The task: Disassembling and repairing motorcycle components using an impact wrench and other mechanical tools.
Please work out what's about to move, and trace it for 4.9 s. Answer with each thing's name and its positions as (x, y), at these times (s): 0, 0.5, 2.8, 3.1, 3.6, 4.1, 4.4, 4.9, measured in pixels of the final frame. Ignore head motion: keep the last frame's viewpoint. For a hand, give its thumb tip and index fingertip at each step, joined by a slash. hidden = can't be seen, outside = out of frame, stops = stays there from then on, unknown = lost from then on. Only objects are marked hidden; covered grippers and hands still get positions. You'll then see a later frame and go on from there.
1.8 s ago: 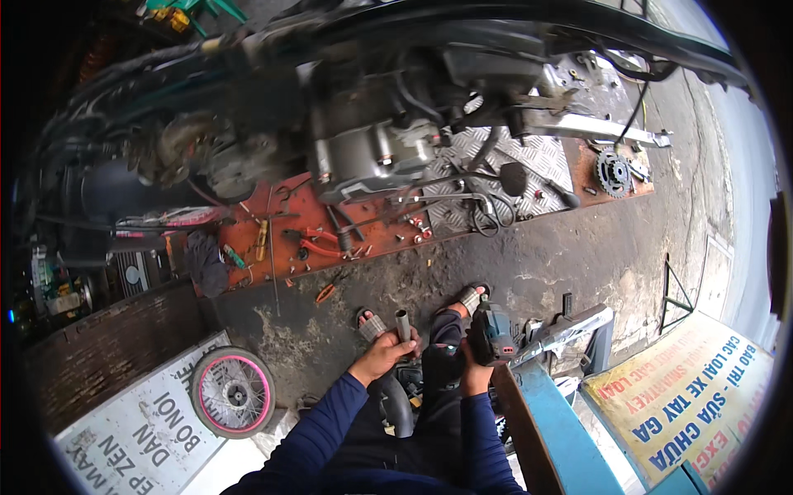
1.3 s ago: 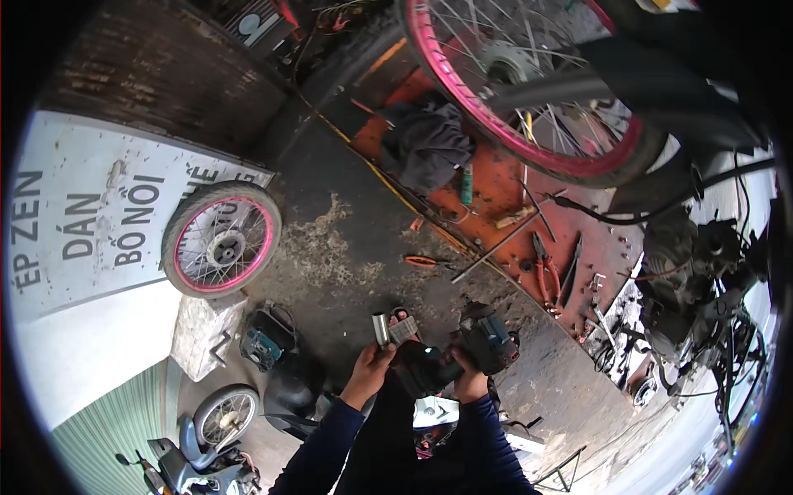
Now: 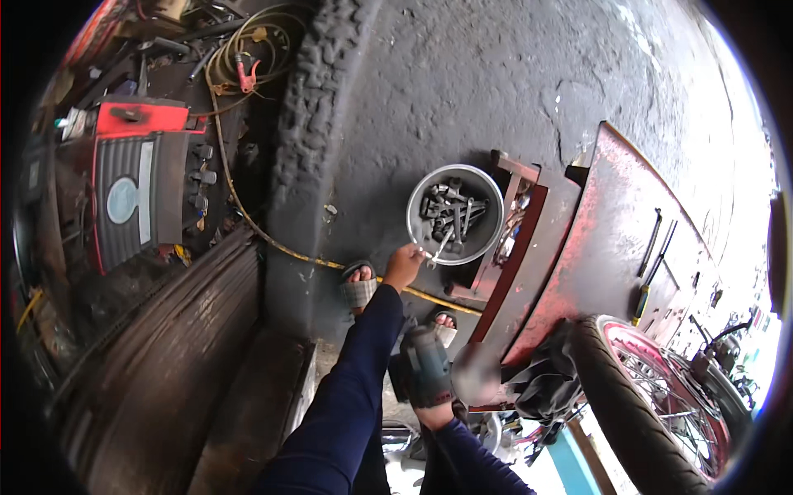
cordless impact wrench: (423, 366) (420, 255) hidden hidden hidden hidden hidden hidden
left hand: (425, 248)/(424, 247) (430, 278)/(412, 248) (241, 303)/(247, 278) (512, 457)/(495, 458) (593, 479)/(593, 473) (676, 462)/(679, 456) (693, 464)/(696, 458) (708, 430)/(709, 423)
right hand: (407, 369)/(416, 341) (415, 285)/(437, 257) (467, 475)/(474, 457) (477, 494)/(468, 481) (515, 494)/(503, 485) (593, 476)/(589, 473) (641, 447)/(635, 445) (671, 428)/(666, 429)

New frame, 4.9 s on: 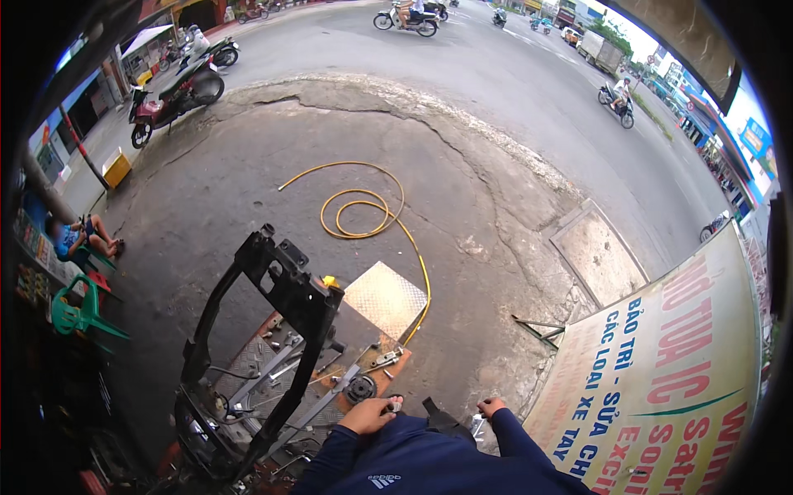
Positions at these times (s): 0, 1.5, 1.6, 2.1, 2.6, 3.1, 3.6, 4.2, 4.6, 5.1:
silver motorcycle swingarm: (297, 394) (297, 394) (297, 394) (297, 394) (297, 394) (329, 388) (333, 389) (337, 389) (338, 393) (346, 382)
left hand: (397, 415)/(392, 407) (294, 273)/(296, 278) (347, 293)/(356, 299) (269, 285)/(276, 289) (234, 395)/(249, 403) (255, 408)/(263, 414) (254, 398)/(260, 406) (273, 411)/(281, 417) (273, 415)/(281, 421) (280, 413)/(287, 418)
right hand: (478, 402)/(480, 406) (327, 176)/(331, 178) (287, 182)/(290, 181) (190, 269)/(194, 269) (207, 385)/(208, 383) (238, 408)/(240, 414) (236, 410)/(236, 406) (235, 412)/(234, 412) (234, 411)/(231, 412) (241, 412)/(240, 410)

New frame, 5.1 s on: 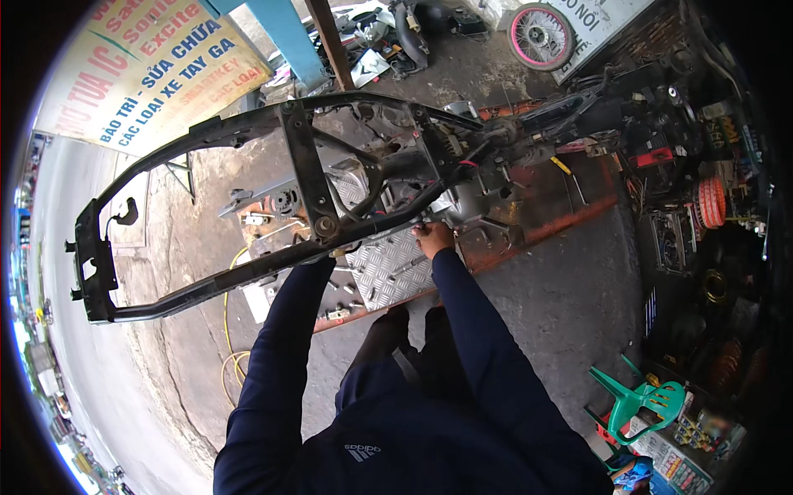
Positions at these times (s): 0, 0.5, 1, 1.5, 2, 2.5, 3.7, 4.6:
silver motorcycle swingarm: (305, 220) (289, 226) (304, 213) (310, 211) (319, 206) (324, 205) (318, 218) (313, 206)
long steel pivot bolt: (418, 228) (403, 222) (405, 218) (407, 227) (419, 233) (426, 230) (437, 291) (439, 257)
left hand: (342, 205)/(343, 198) (334, 209)/(335, 207) (350, 218)/(349, 217) (352, 218)/(349, 200) (361, 221)/(356, 202) (370, 232)/(366, 212) (363, 255)/(365, 235) (355, 245)/(362, 229)
right hand: (415, 229)/(418, 232) (398, 226)/(400, 227) (403, 222)/(400, 232) (406, 229)/(406, 231) (420, 239)/(416, 242) (424, 236)/(422, 245) (449, 331)/(446, 333) (434, 278)/(435, 281)

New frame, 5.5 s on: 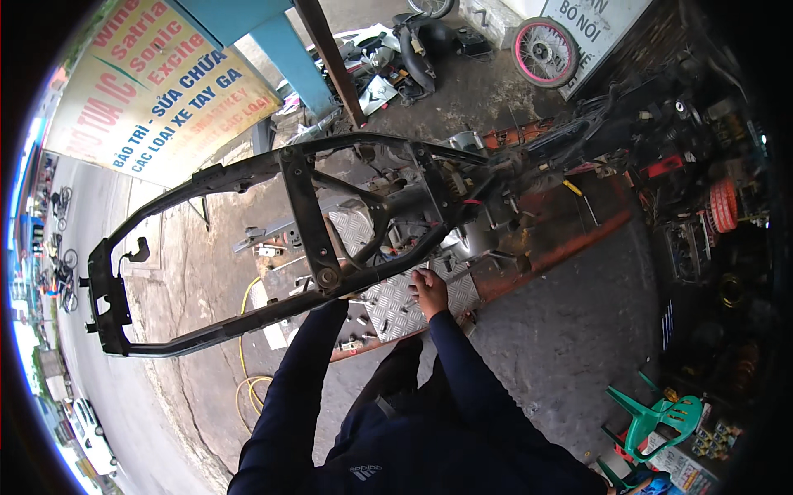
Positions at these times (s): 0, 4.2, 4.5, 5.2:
silver motorcycle swingarm: (317, 250) hidden hidden (324, 313)
right hand: (415, 272)/(415, 273) (400, 177)/(404, 174) (402, 179)/(406, 177) (408, 178)/(411, 176)

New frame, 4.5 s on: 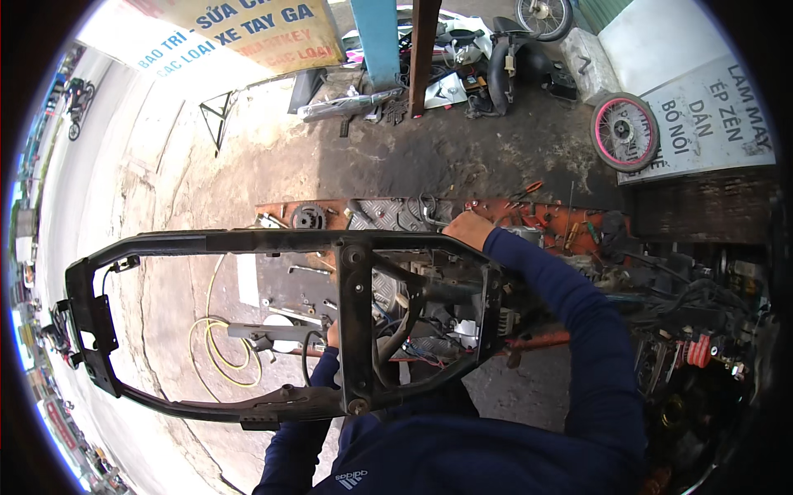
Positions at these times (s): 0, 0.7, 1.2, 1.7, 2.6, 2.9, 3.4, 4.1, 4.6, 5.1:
silver motorcycle swingarm: hidden (318, 320) (309, 318) (306, 318) (315, 296) (306, 296) (281, 352) (257, 432) (151, 406) (99, 344)
right hand: (454, 239)/(458, 237) (460, 240)/(463, 238) (456, 241)/(460, 239) (458, 240)/(461, 236) (455, 233)/(455, 229) (499, 221)/(495, 205) (575, 326)/(580, 314) (338, 395)/(341, 393) (199, 402)/(206, 399) (129, 357)/(134, 348)

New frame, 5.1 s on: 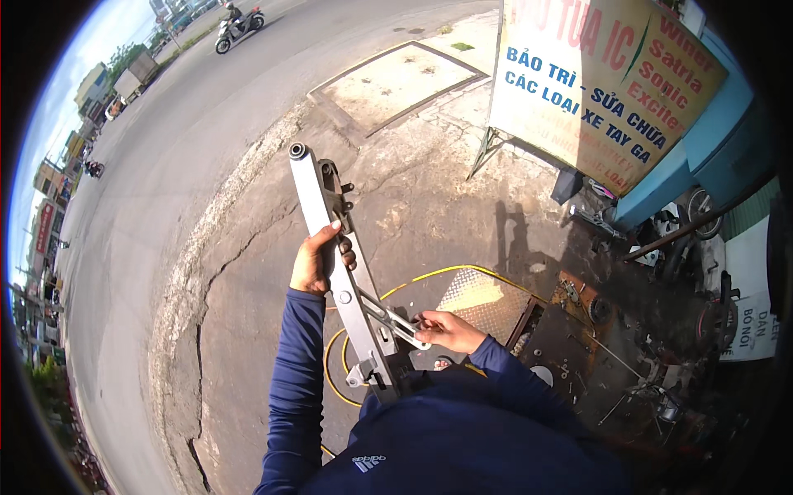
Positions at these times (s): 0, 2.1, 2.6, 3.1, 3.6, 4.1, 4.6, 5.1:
silver motorcycle swingarm: (347, 275) (734, 270) (755, 257) (735, 258) (695, 278) (687, 286) (686, 294) (673, 294)
left hand: (338, 224)/(338, 231) (742, 250)/(739, 264) (755, 262)/(753, 266) (740, 278)/(737, 277) (707, 292)/(701, 293) (697, 298)/(692, 300) (696, 304)/(691, 305) (683, 296)/(678, 296)
right hand: (419, 338)/(416, 326) (700, 266)/(697, 273) (734, 292)/(734, 296) (727, 311)/(723, 314) (711, 302)/(709, 310) (713, 306)/(713, 312) (716, 316)/(717, 321) (719, 317)/(720, 322)

